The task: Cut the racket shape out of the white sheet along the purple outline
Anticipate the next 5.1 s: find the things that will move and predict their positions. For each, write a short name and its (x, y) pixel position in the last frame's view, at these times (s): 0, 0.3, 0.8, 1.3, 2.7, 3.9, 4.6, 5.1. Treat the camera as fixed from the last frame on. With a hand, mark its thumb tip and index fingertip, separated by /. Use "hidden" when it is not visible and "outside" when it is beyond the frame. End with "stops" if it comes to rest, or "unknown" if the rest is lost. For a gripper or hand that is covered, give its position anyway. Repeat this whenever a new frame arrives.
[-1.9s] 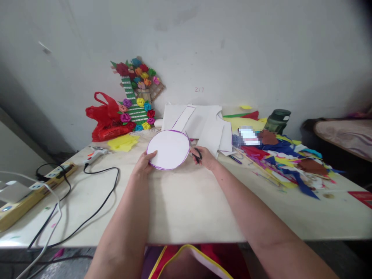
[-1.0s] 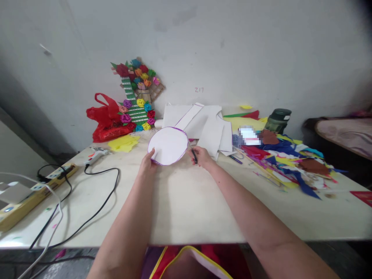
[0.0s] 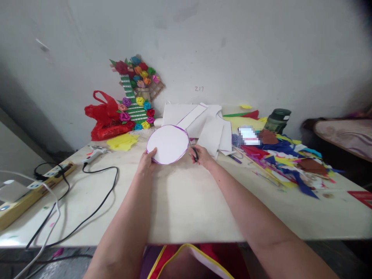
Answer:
black-handled scissors: (193, 149) (192, 150) (194, 148) (193, 149) (196, 148) (197, 148) (199, 151) (195, 158)
right hand: (189, 149)/(189, 151) (188, 150)/(190, 152) (191, 148)/(192, 152) (188, 151)/(191, 153) (192, 148)/(195, 154) (192, 149)/(195, 153) (194, 154)/(195, 154) (194, 163)/(195, 159)

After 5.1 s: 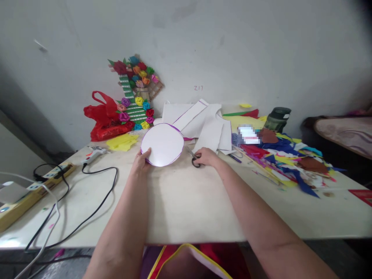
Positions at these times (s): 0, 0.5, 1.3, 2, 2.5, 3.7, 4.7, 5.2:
white racket-shaped cutout with purple outline: (163, 144) (172, 148) (174, 149) (168, 143) (172, 148) (168, 144) (170, 138) (158, 134)
left hand: (152, 150)/(148, 144) (160, 151)/(158, 145) (162, 151)/(160, 145) (156, 148)/(153, 143) (159, 152)/(160, 147) (155, 149)/(149, 142) (165, 152)/(164, 146) (158, 148)/(157, 143)
right hand: (194, 162)/(195, 159) (195, 143)/(192, 142) (196, 144)/(196, 146) (211, 142)/(209, 139) (193, 140)/(192, 152) (185, 147)/(184, 153) (195, 144)/(190, 149) (195, 159)/(198, 155)

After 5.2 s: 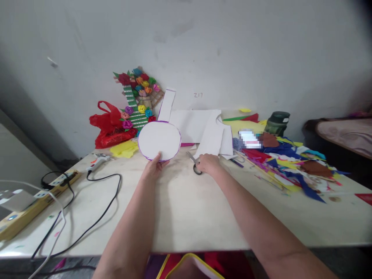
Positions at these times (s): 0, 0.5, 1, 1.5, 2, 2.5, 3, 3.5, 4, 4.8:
white racket-shaped cutout with purple outline: (160, 140) (151, 141) (157, 142) (157, 142) (163, 142) (164, 143) (164, 144) (164, 144) (165, 145) (167, 145)
black-handled scissors: (195, 163) (195, 162) (192, 157) (187, 157) (187, 154) stops
left hand: (161, 154)/(160, 149) (161, 153)/(157, 149) (167, 153)/(167, 151) (169, 152)/(169, 150) (174, 153)/(177, 150) (174, 152)/(180, 153) (175, 153)/(183, 155) (175, 153)/(183, 155) (175, 153)/(184, 155) (179, 154)/(184, 153)
right hand: (197, 164)/(200, 160) (201, 168)/(199, 164) (189, 159)/(190, 158) (183, 155)/(185, 159) (183, 154)/(184, 158) (183, 154)/(184, 158) (183, 155)/(183, 157) (181, 155)/(184, 158) (181, 155)/(184, 158) (186, 152)/(187, 157)

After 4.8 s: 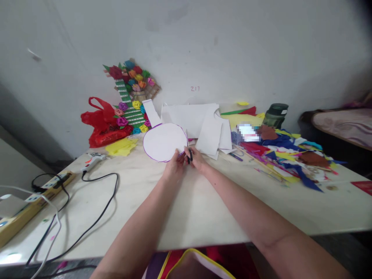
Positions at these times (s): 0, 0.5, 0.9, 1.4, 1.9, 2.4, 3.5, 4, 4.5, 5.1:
white racket-shaped cutout with purple outline: (165, 142) (165, 142) (166, 143) (167, 142) (168, 142) (168, 142) (170, 141) (171, 141) stops
black-handled scissors: (188, 149) (188, 149) (188, 149) (189, 148) (191, 147) (191, 148) (194, 147) (194, 146) (195, 145) (197, 143)
right hand: (184, 148)/(186, 153) (184, 148)/(186, 153) (183, 150)/(184, 152) (185, 148)/(186, 152) (187, 146)/(189, 151) (186, 147)/(188, 151) (189, 145)/(192, 151) (191, 144)/(194, 150) (193, 143)/(194, 149) (195, 141)/(196, 148)

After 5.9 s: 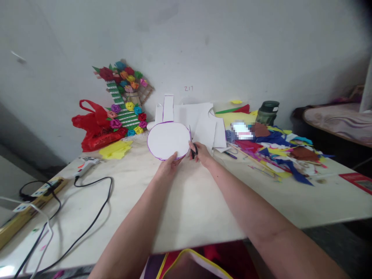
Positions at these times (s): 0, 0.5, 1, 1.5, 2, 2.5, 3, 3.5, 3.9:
left hand: (177, 154)/(177, 148) (177, 154)/(176, 147) (177, 154)/(177, 147) (176, 153)/(175, 147) (174, 154)/(176, 148) (172, 154)/(176, 150) (174, 151)/(176, 147) (162, 150)/(162, 147) (170, 154)/(169, 147)

